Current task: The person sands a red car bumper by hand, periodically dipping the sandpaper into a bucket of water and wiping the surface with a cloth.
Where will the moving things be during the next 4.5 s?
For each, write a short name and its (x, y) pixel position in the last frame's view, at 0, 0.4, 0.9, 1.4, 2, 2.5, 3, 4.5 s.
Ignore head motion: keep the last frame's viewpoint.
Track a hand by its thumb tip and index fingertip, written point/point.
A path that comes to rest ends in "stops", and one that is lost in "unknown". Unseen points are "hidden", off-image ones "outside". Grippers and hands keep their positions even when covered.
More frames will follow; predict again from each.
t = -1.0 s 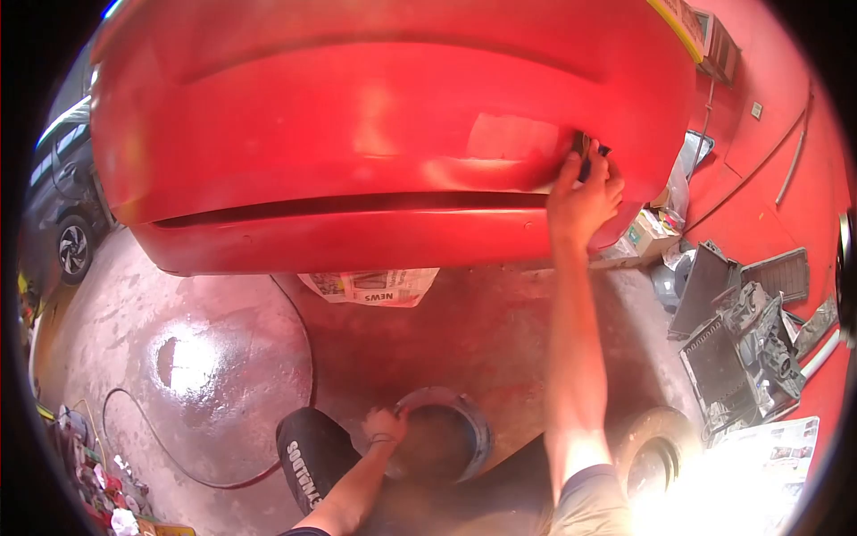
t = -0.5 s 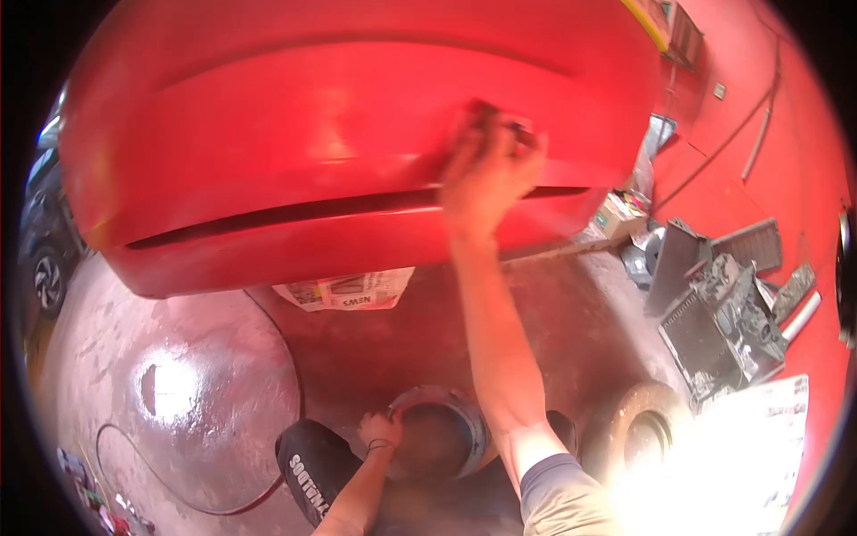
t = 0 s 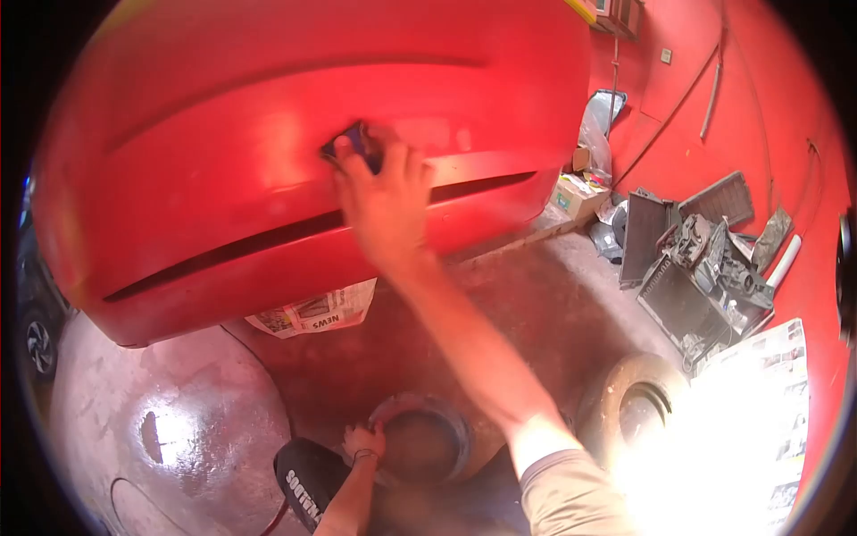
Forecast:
blue sanding block wrapped in dark sandpaper: (354, 147) (374, 238) (400, 330) (420, 392) (424, 328) (389, 161) hidden (457, 148)
left hand: (381, 422)/(364, 426) (325, 474)/(310, 462) (357, 534)/(358, 522) (396, 409)/(398, 386) (431, 352)/(436, 312) (379, 185)/(406, 163) (441, 166)/(464, 156) (428, 153)/(462, 156)
right hand: (358, 171)/(364, 135) (405, 293)/(404, 263) (422, 455)/(425, 453) (438, 374)/(414, 381) (414, 410)/(411, 423) (429, 427)/(429, 421) (427, 410)/(426, 403) (437, 413)/(438, 399)

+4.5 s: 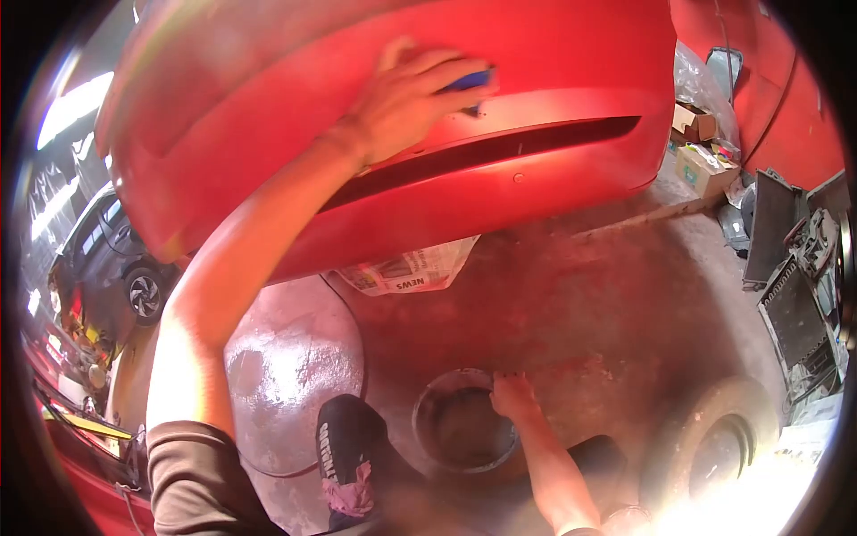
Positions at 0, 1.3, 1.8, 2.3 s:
blue sanding block wrapped in dark sandpaper: (467, 88) (472, 64) (452, 75) (440, 83)
left hand: (432, 100)/(475, 96) (450, 90)/(474, 84) (424, 93)/(462, 87) (408, 98)/(450, 90)

